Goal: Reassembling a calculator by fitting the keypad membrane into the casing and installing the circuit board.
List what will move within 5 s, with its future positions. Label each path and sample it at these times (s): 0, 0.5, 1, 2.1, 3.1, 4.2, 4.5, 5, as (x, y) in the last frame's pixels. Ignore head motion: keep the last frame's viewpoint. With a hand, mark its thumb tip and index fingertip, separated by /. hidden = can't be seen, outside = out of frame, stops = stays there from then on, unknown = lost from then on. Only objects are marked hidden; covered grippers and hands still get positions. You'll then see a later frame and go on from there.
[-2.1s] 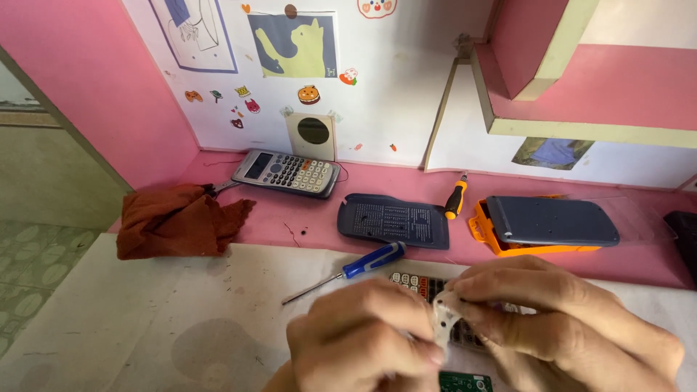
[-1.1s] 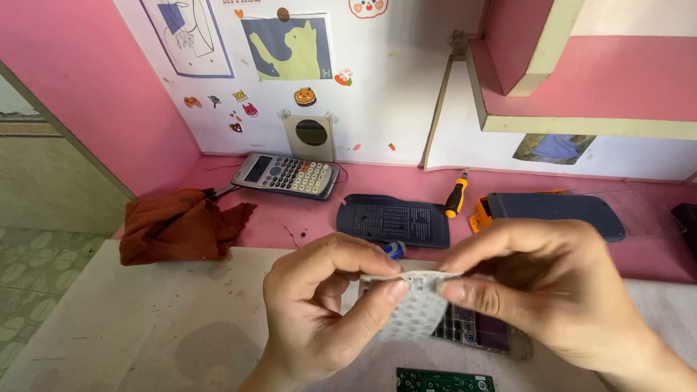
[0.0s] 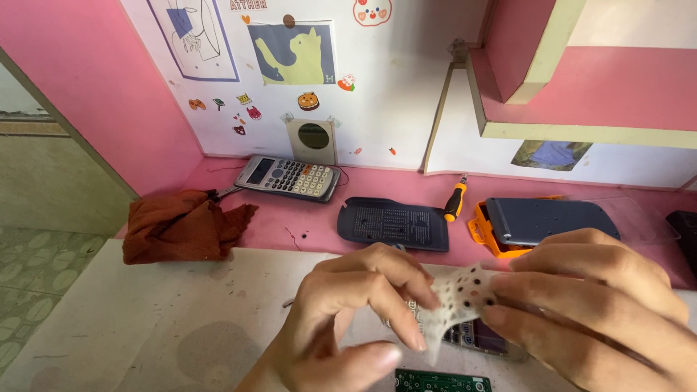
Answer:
translucent dotted keypad membrane: (453, 305) (443, 328) (413, 276) (427, 274) (309, 218) (308, 239) stops
white calculator front casing with keys: (455, 331) (455, 331) (455, 331) (455, 331) (455, 331) (479, 313) (460, 307) (505, 294)
dark rectangular LCD screen: (489, 338) (489, 338) (489, 338) (489, 338) (489, 338) (534, 317) (511, 312) (557, 282)
round blue navigation button: hidden hidden (467, 317) (467, 317) (467, 317) (470, 306) (452, 287) (489, 281)
left hand: (395, 349)/(419, 344) (453, 357)/(431, 316) (425, 277)/(420, 263) (416, 266)/(412, 246) (319, 199)/(311, 205) (446, 357)/(458, 277) (427, 335)/(433, 263) (473, 332)/(455, 261)
right hand: (491, 336)/(486, 305) (488, 304)/(474, 283) (439, 296)/(432, 270) (438, 257)/(431, 254) (496, 338)/(486, 292) (506, 355)/(461, 260) (469, 339)/(425, 263) (588, 316)/(529, 222)

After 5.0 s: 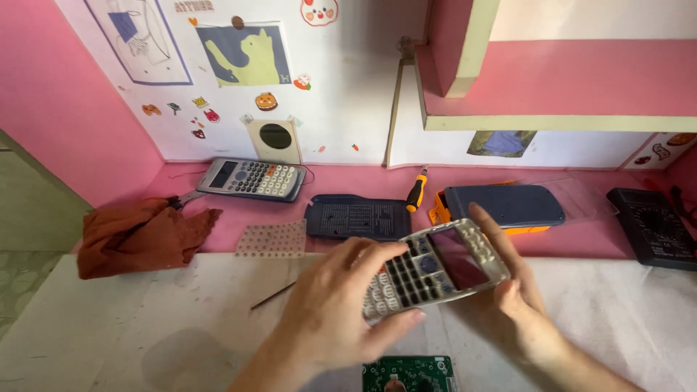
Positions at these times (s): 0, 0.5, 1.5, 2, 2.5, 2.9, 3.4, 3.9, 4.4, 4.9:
white calculator front casing with keys: (423, 273) (488, 277) (460, 304) (449, 296) (444, 289) (440, 291) (443, 294) (438, 303) (443, 299) (449, 288)
dark rectangular LCD screen: (458, 258) (515, 243) (456, 258) (445, 249) (440, 247) (435, 249) (432, 255) (391, 248) (353, 224) (366, 249)
round blue navigation button: (428, 265) (490, 261) (457, 292) (447, 286) (442, 285) (439, 286) (442, 289) (434, 292) (439, 284) (446, 272)
left hand: (416, 313)/(401, 249) (495, 328)/(450, 251) (460, 295)/(436, 229) (442, 285)/(429, 229) (430, 268)/(430, 227) (425, 259)/(425, 227) (413, 258)/(426, 222) (352, 223)/(413, 237) (346, 214)/(374, 205) (372, 259)/(372, 252)
right hand: (504, 287)/(466, 208) (554, 246)/(452, 225) (499, 245)/(417, 254) (475, 197)/(397, 203) (457, 212)/(396, 220) (458, 230)/(408, 240) (473, 247)/(433, 257) (472, 255)/(426, 267) (470, 246)/(400, 299) (478, 237)/(409, 282)

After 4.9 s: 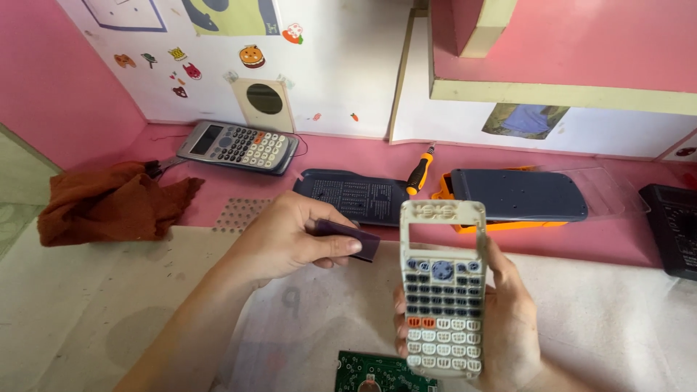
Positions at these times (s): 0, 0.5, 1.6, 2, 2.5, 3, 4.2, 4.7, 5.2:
white calculator front casing with keys: (443, 289) (456, 271) (440, 279) (439, 280) stops
dark rectangular LCD screen: (348, 240) (354, 281) hidden hidden hidden hidden hidden hidden hidden
round blue navigation button: (442, 270) (457, 253) (436, 263) (436, 266) (439, 274) (438, 286) (435, 272) stops
left hand: (358, 249)/(360, 239) (361, 289)/(337, 243) (434, 279)/(437, 246) (431, 271)/(435, 252) (434, 274)/(437, 281) (428, 286)/(428, 290) (439, 280)/(436, 262) (434, 274)/(426, 267) (435, 284)/(422, 272)
right hand: (485, 233)/(399, 277) (503, 223)/(418, 251) (486, 246)/(419, 254) (484, 247)/(416, 258) (482, 246)/(415, 250) (483, 249)/(426, 262) (477, 250)/(411, 256) (474, 249)/(403, 266) (473, 250)/(402, 264)

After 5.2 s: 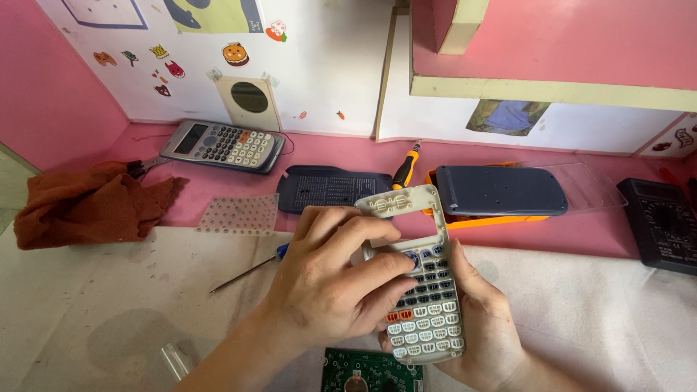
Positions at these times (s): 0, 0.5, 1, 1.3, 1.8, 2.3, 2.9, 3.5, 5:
left hand: (414, 276)/(402, 265) (415, 265)/(401, 267) (420, 270)/(414, 258) (432, 279)/(405, 264) (423, 269)/(403, 270) (419, 271)/(408, 270) (415, 272)/(405, 269) (407, 272)/(403, 277) (425, 276)/(404, 266)
right hand: (454, 243)/(386, 258) (453, 243)/(389, 260) (451, 245)/(393, 254) (454, 243)/(388, 262) (453, 243)/(385, 260) (454, 244)/(386, 264) (457, 246)/(393, 262) (454, 245)/(389, 272) (456, 248)/(392, 261)

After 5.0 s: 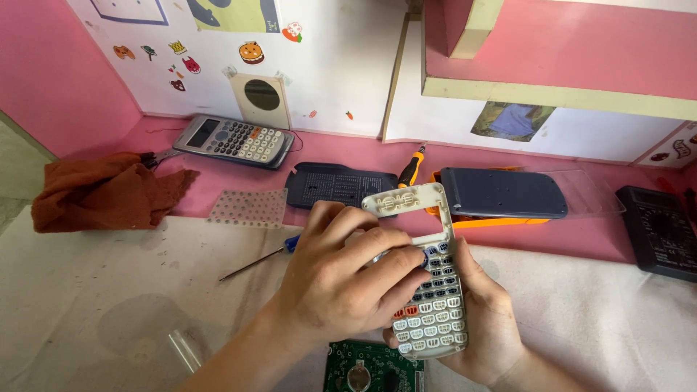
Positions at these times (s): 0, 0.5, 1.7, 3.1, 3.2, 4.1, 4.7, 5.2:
left hand: (433, 262)/(414, 252) (426, 257)/(402, 264) (416, 263)/(423, 253) (423, 267)/(410, 262) (423, 265)/(403, 267) (422, 271)/(412, 264) (423, 272)/(407, 262) (415, 264)/(406, 263)
right hand: (460, 243)/(398, 254) (459, 241)/(398, 255) (456, 244)/(386, 277) (458, 242)/(393, 257) (454, 242)/(391, 257) (457, 241)/(394, 254) (459, 241)/(392, 261) (456, 240)/(389, 262)

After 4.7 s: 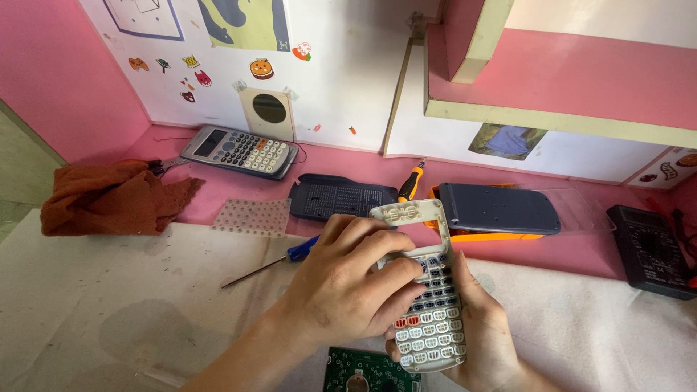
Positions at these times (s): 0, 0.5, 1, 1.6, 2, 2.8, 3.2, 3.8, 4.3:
left hand: (425, 281)/(410, 272) (418, 274)/(409, 273) (414, 267)/(410, 269) (423, 287)/(420, 273) (428, 295)/(415, 275) (425, 294)/(410, 282) (423, 299)/(416, 280) stops

